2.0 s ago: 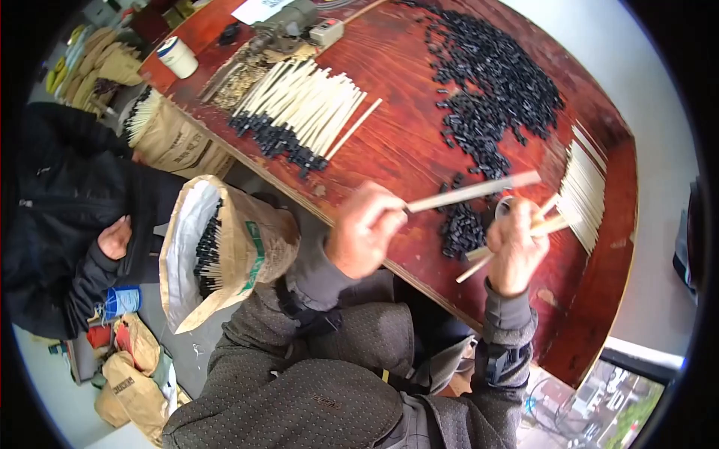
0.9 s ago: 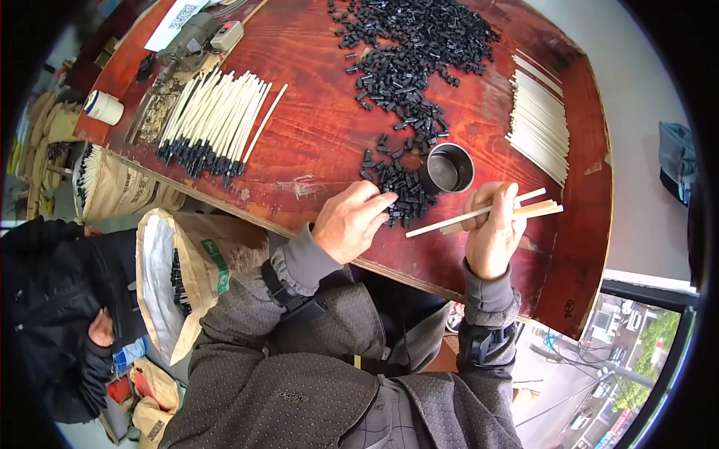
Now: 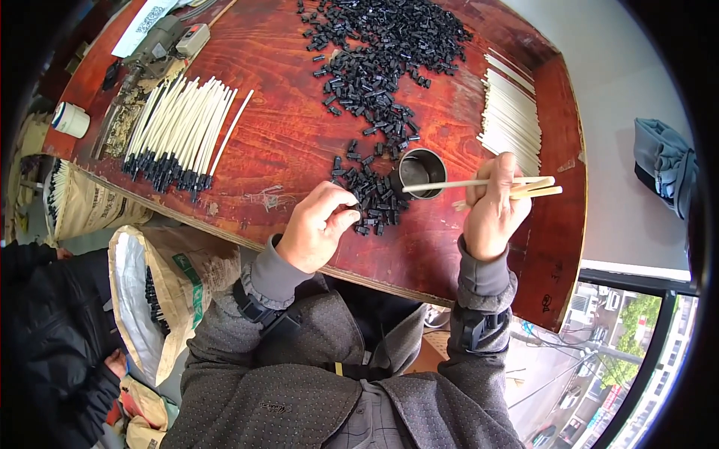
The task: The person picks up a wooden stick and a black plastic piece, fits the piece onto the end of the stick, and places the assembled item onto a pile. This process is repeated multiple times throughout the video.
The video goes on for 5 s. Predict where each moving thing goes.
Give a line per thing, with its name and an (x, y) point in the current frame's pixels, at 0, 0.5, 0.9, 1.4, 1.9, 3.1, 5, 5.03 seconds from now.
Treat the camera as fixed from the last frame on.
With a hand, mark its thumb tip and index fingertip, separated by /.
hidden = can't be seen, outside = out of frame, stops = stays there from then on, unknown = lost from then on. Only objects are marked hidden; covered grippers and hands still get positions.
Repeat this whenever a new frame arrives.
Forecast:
small bunch of wooden sticks: (508, 193) (488, 206) (464, 206) (446, 213) (469, 223) (466, 206) (414, 220) (415, 219)
wooden stick: (477, 183) (452, 207) (322, 127) (136, 130) hidden hidden hidden hidden
wooden stick: hidden hidden hidden hidden (457, 217) (448, 202) (152, 114) (152, 114)
black plastic cap: (355, 208) (370, 232) (265, 178) (124, 165) hidden hidden hidden hidden
black plastic cap: hidden hidden hidden hidden (366, 228) (357, 219) (141, 144) (143, 143)
left hand: (353, 215)/(351, 205) (369, 237)/(368, 229) (257, 185)/(254, 179) (128, 163)/(122, 156) (351, 236)/(355, 224) (347, 219)/(351, 205) (142, 143)/(138, 134) (145, 143)/(142, 132)
right hand: (500, 155)/(481, 182) (483, 168)/(462, 204) (460, 175)/(446, 189) (462, 173)/(434, 201) (481, 197)/(452, 218) (479, 170)/(453, 198) (429, 186)/(407, 215) (429, 185)/(408, 213)

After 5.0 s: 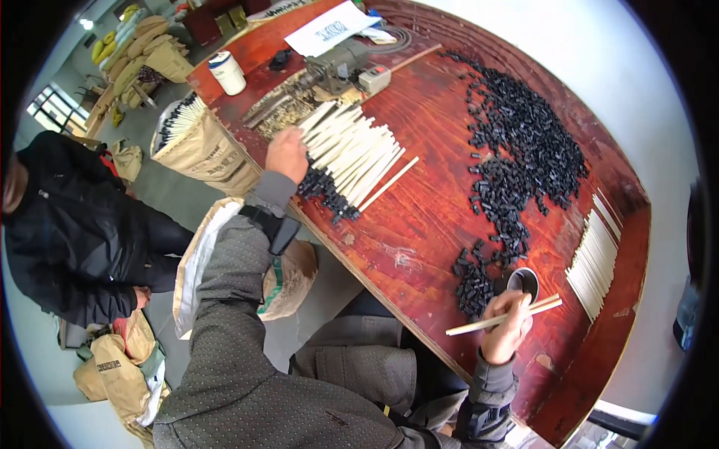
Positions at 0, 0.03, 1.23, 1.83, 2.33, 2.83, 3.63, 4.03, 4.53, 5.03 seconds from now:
small bunch of wooden sticks: (506, 318) (507, 317) (552, 296) (535, 319) (523, 320) hidden hidden hidden hidden hidden
wooden stick: hidden hidden (550, 296) (534, 313) (518, 315) (468, 233) hidden hidden hidden hidden
wooden stick: hidden hidden hidden (537, 321) (523, 322) (513, 311) (517, 311) (535, 317) stops
black plastic cap: hidden hidden (460, 294) (451, 301) (453, 315) (411, 243) hidden hidden hidden hidden
left hand: (299, 140)/(299, 130) (302, 142)/(302, 130) (450, 304)/(457, 298) (444, 304)/(450, 299) (451, 318)/(452, 312) (400, 243)/(398, 241) (323, 170)/(324, 162) (453, 295)/(461, 287) (456, 294)/(456, 293) (452, 289)/(453, 286)
right hand: (528, 297)/(501, 312) (528, 296)/(502, 311) (548, 279)/(544, 292) (560, 298)/(531, 313) (543, 295)/(515, 313) (535, 290)/(513, 292) (550, 291)/(520, 298) (566, 297)/(538, 303) (562, 289)/(538, 301) (566, 288)/(542, 303)

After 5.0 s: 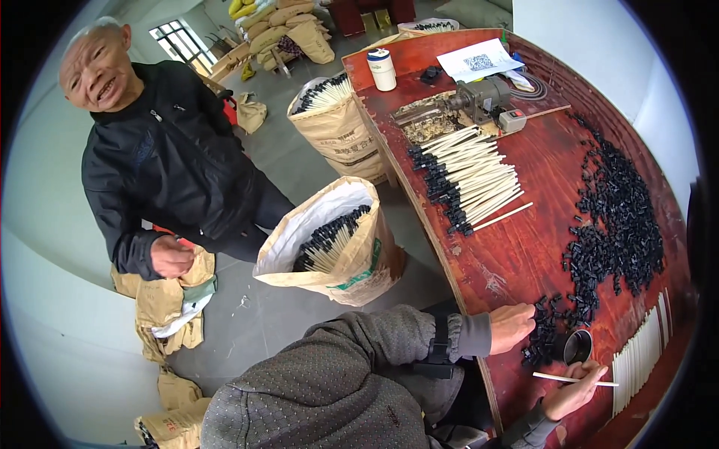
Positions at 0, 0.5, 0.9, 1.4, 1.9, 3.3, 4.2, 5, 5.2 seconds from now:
wooden stick: (575, 381) (575, 380) (575, 376) (576, 393) (605, 384) (570, 307) hidden hidden hidden
black plastic cap: hidden hidden hidden hidden (523, 332) (519, 301) hidden hidden hidden
left hand: (519, 334)/(521, 331) (521, 333)/(522, 330) (521, 329)/(522, 326) (521, 343)/(525, 338) (516, 332)/(520, 330) (510, 295)/(512, 293) (484, 251)/(495, 238) (494, 280)/(506, 271) (496, 279)/(507, 270)
right hand: (609, 367)/(586, 374) (608, 368)/(582, 367) (606, 362)/(583, 366) (606, 386)/(587, 379) (619, 366)/(607, 367) (592, 351)/(581, 346) (616, 392)/(625, 383) (617, 389)/(621, 380) (613, 390)/(618, 383)

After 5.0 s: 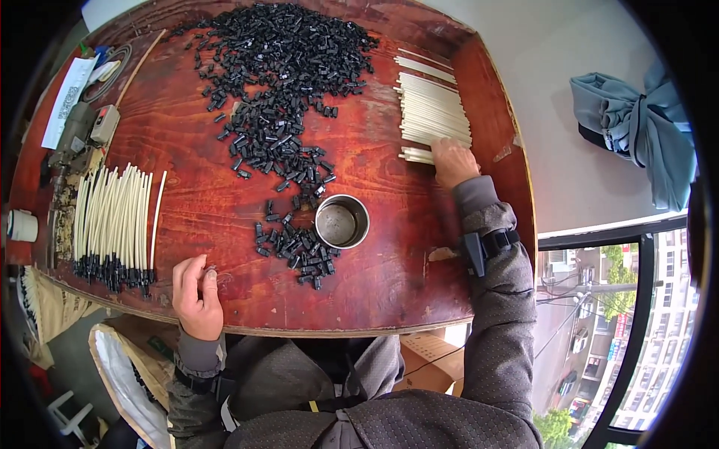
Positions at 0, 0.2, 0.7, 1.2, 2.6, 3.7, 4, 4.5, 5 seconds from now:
large bundle of wooden sticks: (431, 158) (432, 160) (426, 171) (468, 167) (437, 208) (430, 208) (429, 209) (440, 214) (422, 224)
wooden stick: hidden hidden hidden hidden hidden hidden hidden (412, 207) (384, 228)
left hand: (208, 274)/(203, 257) (208, 271)/(204, 255) (209, 265)/(207, 250) (268, 259)/(271, 243) (302, 290)/(304, 280) (305, 289)/(305, 282) (304, 288)/(305, 281) (299, 291)/(298, 283) (304, 285)/(302, 277)
right hand: (444, 160)/(439, 150) (442, 164)/(439, 155) (440, 177)/(438, 171) (449, 160)/(449, 157) (429, 191)/(430, 186) (406, 202)/(412, 194) (405, 205)/(411, 198) (406, 205)/(412, 202) (392, 216)/(392, 218)

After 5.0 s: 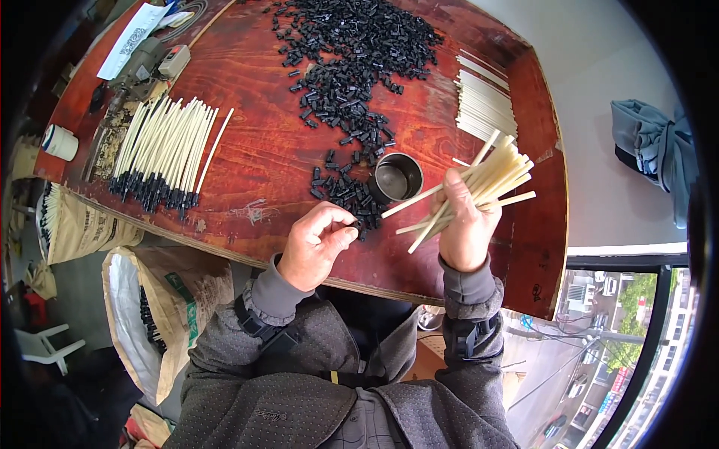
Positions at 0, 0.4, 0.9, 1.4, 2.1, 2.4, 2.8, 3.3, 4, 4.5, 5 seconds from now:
large bundle of wooden sticks: (474, 189) (462, 202) (443, 207) (472, 207) (475, 192) (469, 183) (532, 189) (463, 158) (473, 202) (461, 214) (485, 207)
wooden stick: (440, 186) (425, 202) (412, 208) (136, 145) hidden hidden hidden hidden hidden hidden hidden
wooden stick: hidden hidden hidden hidden hidden hidden (501, 183) (436, 165) (430, 190) (422, 197) (152, 141)
black plastic cap: hidden hidden hidden hidden hidden hidden hidden (362, 222) (342, 219) (339, 221) (146, 179)
left hand: (352, 232)/(352, 224) (360, 243)/(360, 235) (348, 235)/(346, 230) (150, 180)/(147, 174) (304, 226)/(305, 211) (318, 230)/(321, 218) (365, 245)/(369, 231) (357, 244)/(366, 230) (332, 221)/(337, 210) (333, 224)/(333, 215) (152, 179)/(149, 177)
right hand: (449, 175)/(449, 179) (434, 187)/(433, 189) (421, 199)/(424, 195) (459, 190)/(461, 187) (475, 195)/(479, 190) (477, 192)/(478, 187) (512, 176)/(509, 175) (446, 157)/(449, 152) (457, 181)/(454, 178) (439, 190)/(442, 185) (480, 180)/(479, 185)

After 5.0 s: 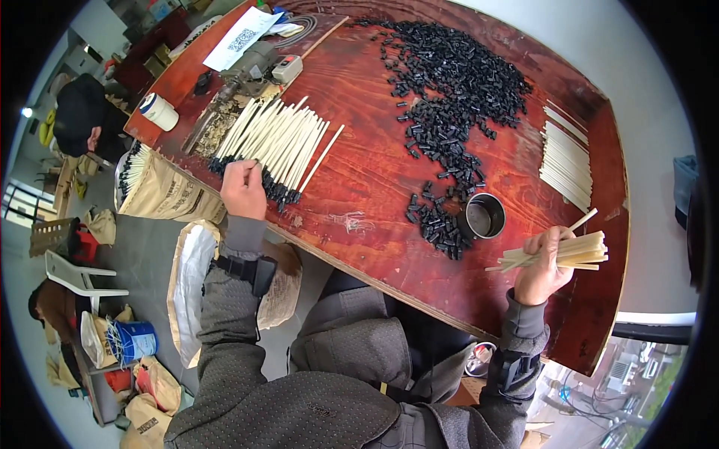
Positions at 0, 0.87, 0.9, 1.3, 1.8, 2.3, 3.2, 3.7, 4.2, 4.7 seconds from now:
large bundle of wooden sticks: (554, 254) (529, 265) (528, 266) (526, 268) (558, 266) (546, 251) (527, 216) (534, 249) (516, 251) (534, 246)
wooden stick: hidden hidden hidden hidden hidden (529, 240) (519, 214) (510, 237) (491, 242) (242, 128)
black plastic cap: hidden hidden hidden hidden hidden (434, 224) (425, 234) (443, 252) (435, 253) (231, 159)
left hand: (259, 168)/(256, 165) (494, 288)/(498, 260) (489, 287)/(493, 260) (476, 274)/(488, 269) (433, 253)/(436, 227) (412, 237)/(428, 224) (414, 247)/(419, 239) (439, 258)/(440, 251) (431, 255)/(430, 248) (231, 159)/(228, 155)
right hand: (553, 228)/(552, 232) (538, 245)/(532, 243) (536, 245)/(530, 244) (531, 250)/(528, 247) (550, 245)/(553, 241) (528, 238)/(533, 234) (516, 210)/(522, 209) (523, 225)/(521, 227) (501, 232)/(500, 234) (529, 222)/(524, 225)

